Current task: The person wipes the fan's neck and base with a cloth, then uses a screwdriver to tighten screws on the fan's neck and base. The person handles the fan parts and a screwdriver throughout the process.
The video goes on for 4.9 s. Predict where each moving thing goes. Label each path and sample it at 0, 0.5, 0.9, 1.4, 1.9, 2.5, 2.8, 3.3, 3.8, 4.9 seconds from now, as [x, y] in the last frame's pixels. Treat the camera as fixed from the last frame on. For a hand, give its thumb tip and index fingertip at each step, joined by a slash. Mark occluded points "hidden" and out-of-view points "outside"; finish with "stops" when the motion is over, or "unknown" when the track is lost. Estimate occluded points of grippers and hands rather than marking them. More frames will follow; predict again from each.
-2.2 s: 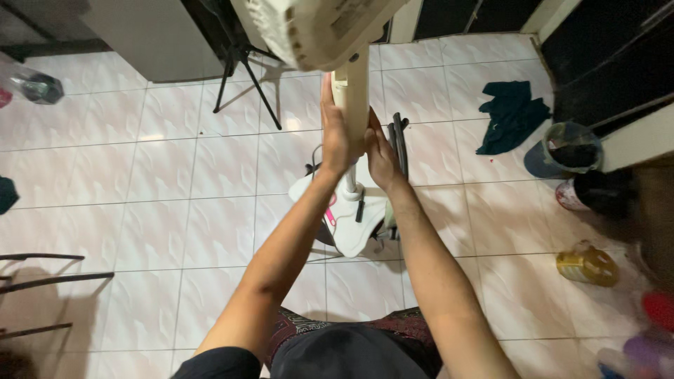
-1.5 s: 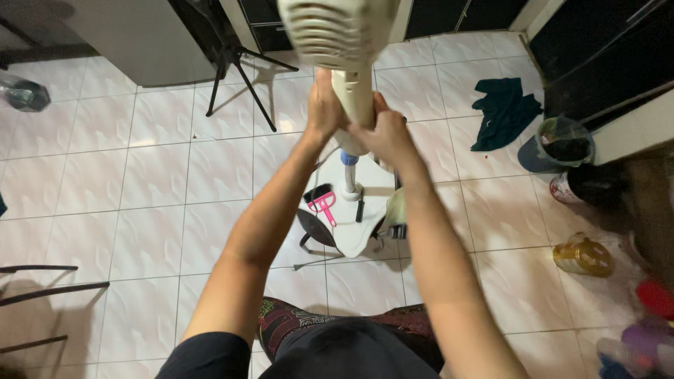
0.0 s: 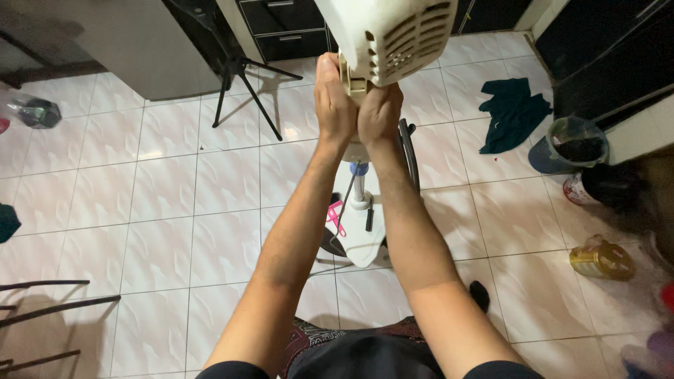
cream pedestal fan stand with motor: [357, 100] [356, 128] [356, 124] [360, 113] [360, 118] [283, 139] stops
black-handled screwdriver: [370, 216] [370, 216] [370, 216] [370, 216] [370, 216] [371, 203] [377, 196] [361, 224] [215, 186] outside
left hand: [327, 60]/[349, 68] [339, 151]/[341, 128] [323, 116]/[347, 120] [331, 99]/[353, 113] [319, 114]/[334, 107] [305, 212]/[313, 204] [304, 210]/[313, 203] [283, 203]/[293, 194] [177, 218]/[200, 198] [3, 336]/[14, 326]
right hand: [382, 72]/[371, 58] [371, 147]/[372, 133] [363, 151]/[372, 131] [350, 149]/[376, 130] [357, 160]/[381, 134] [369, 206]/[383, 205] [371, 203]/[383, 202] [360, 234]/[358, 231] [277, 178]/[263, 187] outside

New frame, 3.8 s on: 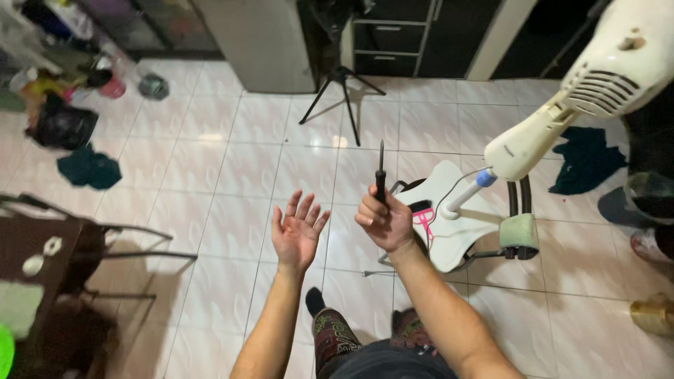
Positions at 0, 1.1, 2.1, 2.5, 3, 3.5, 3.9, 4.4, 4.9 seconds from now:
black-handled screwdriver: [380, 177] outside [22, 163] [36, 157] [41, 165] [101, 183] [235, 228] [310, 247] [385, 224]
small metal screw: hidden hidden hidden hidden [122, 250] [63, 176] [196, 195] [304, 199] [360, 183]
left hand: [277, 207]/[299, 193] [64, 292]/[74, 284] [103, 247]/[98, 249] [112, 246]/[106, 246] [111, 243]/[110, 241] [58, 179]/[58, 173] [192, 198]/[198, 192] [300, 199]/[304, 198] [358, 179]/[358, 178]
right hand: [386, 186]/[375, 191] [70, 150]/[63, 152] [100, 167]/[100, 174] [113, 163]/[113, 169] [122, 171]/[120, 177] [167, 197]/[164, 198] [270, 243]/[266, 237] [328, 264]/[324, 256] [389, 235]/[390, 232]

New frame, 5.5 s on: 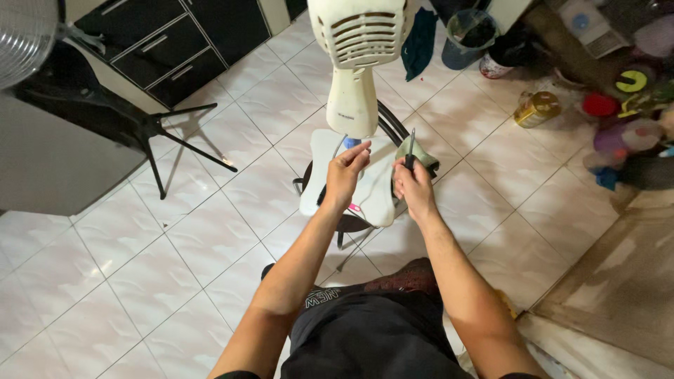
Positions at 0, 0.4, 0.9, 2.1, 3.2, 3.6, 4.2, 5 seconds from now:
cream pedestal fan stand with motor: [352, 103] [352, 103] [352, 103] [352, 103] [382, 117] [382, 119] [383, 125] [382, 125]
black-handled screwdriver: [410, 159] [420, 160] [415, 168] [384, 180] [382, 168] [392, 169] [389, 174] [385, 179]
small metal screw: [369, 146] [360, 132] [363, 127] hidden hidden hidden hidden hidden
left hand: [367, 153]/[369, 144] [361, 134]/[359, 134] [364, 127]/[356, 137] [386, 184]/[384, 177] [378, 170]/[390, 178] [387, 171]/[399, 180] [391, 180]/[393, 182] [381, 180]/[384, 186]
right hand: [398, 167]/[396, 168] [406, 169]/[404, 168] [403, 176]/[401, 176] [412, 117]/[402, 100] [404, 114]/[397, 96] [404, 116]/[397, 99] [402, 124]/[396, 105] [402, 128]/[395, 109]

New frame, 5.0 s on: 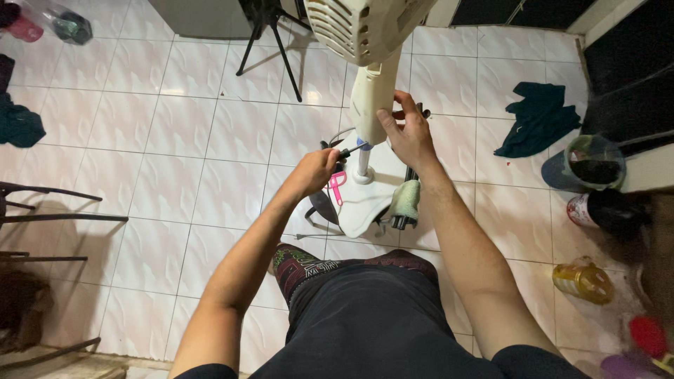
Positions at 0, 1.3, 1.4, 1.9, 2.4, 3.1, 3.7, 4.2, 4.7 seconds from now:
left hand: [339, 151]/[340, 160] [338, 157]/[331, 152] [338, 160]/[341, 151] [343, 155]/[340, 149] [337, 145]/[338, 159] [341, 159]/[343, 150] [342, 155]/[345, 138] [338, 150]/[339, 152] [345, 166]/[341, 158]
right hand: [380, 111]/[390, 93] [357, 112]/[382, 80] [356, 109]/[383, 78] [357, 82]/[373, 42] [357, 82]/[373, 43] [359, 85]/[374, 44] [357, 87]/[373, 46] [358, 89]/[375, 46] [361, 91]/[377, 52]

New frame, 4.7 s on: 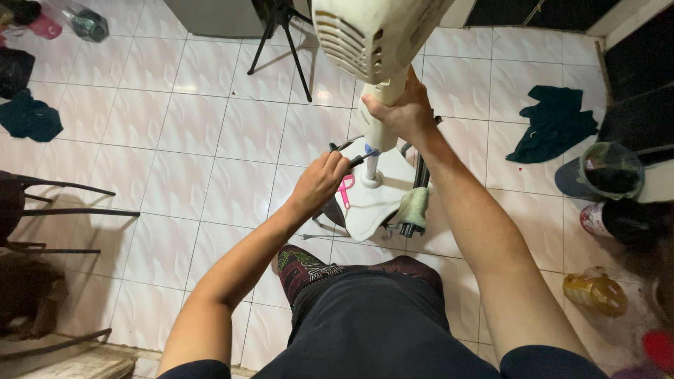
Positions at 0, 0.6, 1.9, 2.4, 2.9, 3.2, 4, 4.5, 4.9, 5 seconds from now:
cream pedestal fan stand with motor: [381, 114] [383, 116] [392, 112] [389, 113] [393, 115] [406, 103] [377, 103] [382, 90] [383, 95] [382, 96]
black-handled screwdriver: [356, 161] [357, 164] [367, 160] [365, 165] [364, 165] [373, 154] [361, 163] [378, 154] [383, 145] [375, 146]
left hand: [348, 174]/[344, 166] [347, 178]/[348, 165] [368, 168]/[349, 171] [362, 154]/[366, 173] [364, 166]/[360, 161] [372, 161]/[364, 149] [368, 110]/[396, 60] [372, 96]/[399, 53] [375, 99]/[409, 62] [374, 99]/[411, 62]
right hand: [366, 101]/[383, 63] [369, 102]/[383, 67] [382, 100]/[394, 71] [378, 101]/[392, 70] [385, 102]/[392, 79] [417, 136]/[420, 138] [371, 155]/[358, 153] [380, 150]/[367, 146] [384, 142]/[376, 142] [383, 141]/[371, 141]

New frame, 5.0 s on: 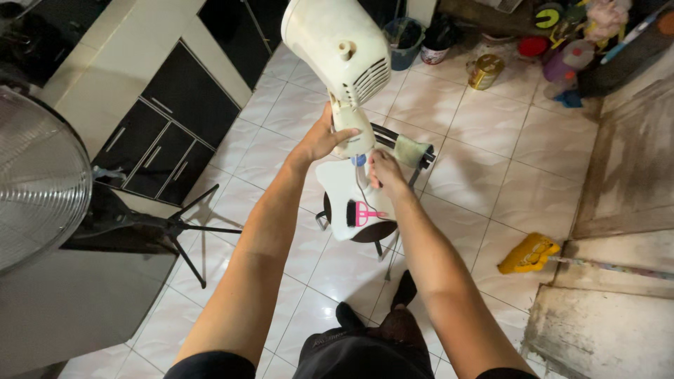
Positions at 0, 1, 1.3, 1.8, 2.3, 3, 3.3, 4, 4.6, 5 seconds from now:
cream pedestal fan stand with motor: [353, 128] [347, 122] [349, 122] [351, 120] [363, 129] [353, 151] [353, 151] [353, 151] hidden hidden
black-handled screwdriver: [374, 157] [366, 169] [367, 177] [402, 96] [411, 183] [417, 246] [399, 257] [218, 337] outside outside
left hand: [357, 132]/[345, 96] [348, 132]/[335, 101] [348, 133]/[335, 99] [359, 128]/[331, 103] [359, 134]/[359, 100] [322, 261]/[316, 237] [293, 267]/[277, 245] outside outside outside
right hand: [373, 149]/[369, 158] [364, 148]/[361, 158] [366, 175]/[361, 184] [383, 93]/[387, 85] [400, 187]/[398, 181] [408, 252]/[408, 233] [390, 262]/[393, 255] [224, 343]/[227, 341] outside outside

